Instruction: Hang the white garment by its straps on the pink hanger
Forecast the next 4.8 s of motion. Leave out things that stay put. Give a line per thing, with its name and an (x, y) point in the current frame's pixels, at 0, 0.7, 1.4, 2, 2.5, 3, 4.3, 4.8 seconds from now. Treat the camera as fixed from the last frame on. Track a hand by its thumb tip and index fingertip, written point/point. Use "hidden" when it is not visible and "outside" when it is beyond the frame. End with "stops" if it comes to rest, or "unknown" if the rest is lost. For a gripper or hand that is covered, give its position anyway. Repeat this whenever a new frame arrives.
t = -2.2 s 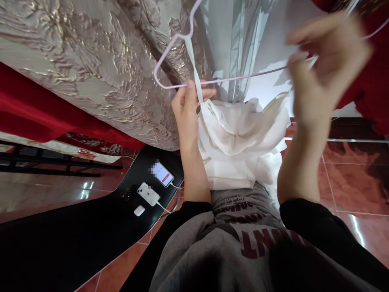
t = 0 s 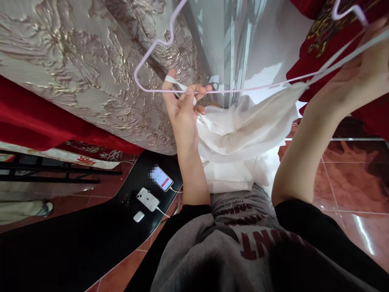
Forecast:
pink clothes hanger: (243, 90) (238, 89) (244, 89) (240, 91) (242, 93) (238, 83) (240, 83) (228, 92)
white garment with straps: (242, 144) (231, 147) (232, 148) (242, 147) (239, 147) (236, 148) stops
left hand: (191, 91)/(177, 71) (152, 103)/(141, 89) (139, 62)/(150, 62) (164, 80)/(168, 74) (167, 83)/(172, 76) (188, 90)/(194, 87) (178, 91)/(174, 80) (187, 87)/(187, 83)

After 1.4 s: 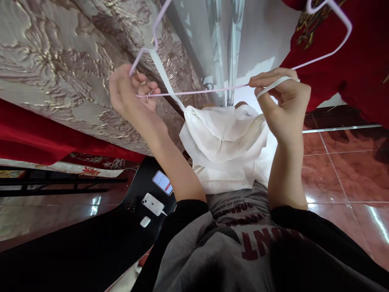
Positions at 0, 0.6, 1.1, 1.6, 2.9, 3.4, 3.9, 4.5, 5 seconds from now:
pink clothes hanger: (231, 88) (229, 90) (231, 91) (225, 82) (227, 82) (216, 92) (221, 89) (227, 91) (227, 91)
white garment with straps: (225, 148) (237, 146) (234, 146) (230, 147) (230, 147) (228, 147) (233, 147) (221, 148) (227, 149)
left hand: (124, 71)/(135, 70) (151, 86)/(154, 80) (155, 89)/(158, 81) (176, 93)/(182, 90) (166, 96)/(160, 85) (174, 91)/(173, 87) (180, 90)/(174, 81) (126, 105)/(116, 90) (139, 58)/(133, 48)
right hand: (259, 92)/(253, 83) (315, 62)/(324, 34) unknown

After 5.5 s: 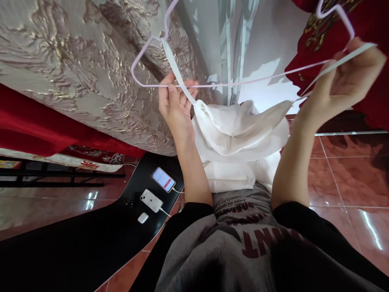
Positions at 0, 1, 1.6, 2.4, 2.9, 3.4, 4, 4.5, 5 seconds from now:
pink clothes hanger: (237, 84) (238, 79) (234, 91) (239, 81) (232, 92) (237, 89) (233, 90) stops
white garment with straps: (236, 146) (236, 146) (232, 147) (237, 147) (236, 145) (239, 145) (227, 146) stops
left hand: (170, 83)/(176, 75) (180, 89)/(187, 84) (183, 101)/(198, 102) (185, 85)/(195, 78) (185, 87)/(185, 84) (188, 89)/(188, 84) (146, 107)/(149, 94) (164, 62)/(161, 47) (145, 80)/(122, 74)

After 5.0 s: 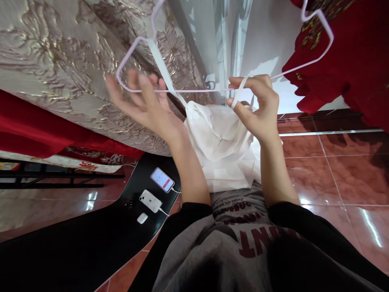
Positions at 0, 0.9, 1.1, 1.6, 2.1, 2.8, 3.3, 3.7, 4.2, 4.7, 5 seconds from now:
white garment with straps: (222, 146) (232, 146) (227, 146) (227, 146) (226, 148) (231, 147) (233, 144) (230, 147) (222, 146) (226, 147) (232, 147)
left hand: (139, 81)/(115, 75) (177, 88)/(181, 85) (180, 92)/(184, 90) (111, 63)/(172, 48) (157, 91)/(149, 79) (174, 85)/(180, 81) (176, 86)/(180, 83) (180, 92)/(176, 87) (138, 61)/(142, 51) (149, 86)/(152, 81) (169, 89)/(172, 88)

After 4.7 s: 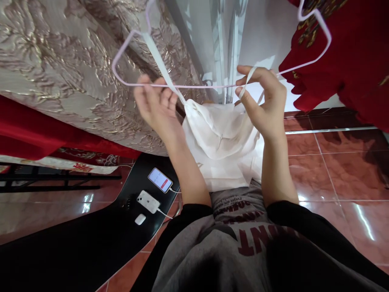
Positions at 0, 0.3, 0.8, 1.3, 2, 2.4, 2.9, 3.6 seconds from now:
pink clothes hanger: (224, 87) (222, 85) (227, 84) (222, 85) (207, 85) (215, 88) (226, 89) (216, 88)
left hand: (144, 84)/(146, 78) (164, 87)/(168, 86) (167, 86)/(169, 85) (172, 93)/(182, 96) (163, 79)/(178, 73) (177, 83)/(182, 80) (184, 85)/(189, 82) (127, 102)/(122, 93)
right hand: (239, 92)/(238, 78) (300, 73)/(312, 48) (327, 14)/outside (234, 92)/(227, 84) (229, 105)/(221, 86) (282, 81)/(278, 59) unknown

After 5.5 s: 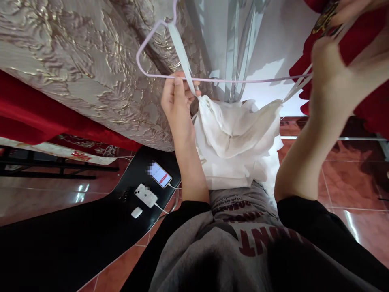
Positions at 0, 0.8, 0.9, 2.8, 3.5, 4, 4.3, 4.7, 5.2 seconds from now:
pink clothes hanger: (243, 81) (234, 81) (224, 78) (239, 83) (243, 85) (245, 85) (244, 79) (247, 84) (243, 74)
white garment with straps: hidden (228, 146) (229, 145) (239, 142) (229, 143) (231, 145) (233, 144) (244, 142) (235, 142)
left hand: (179, 80)/(187, 80) (155, 79)/(166, 69) (171, 75)/(184, 66) (188, 79)/(200, 75) (158, 67)/(144, 51) unknown

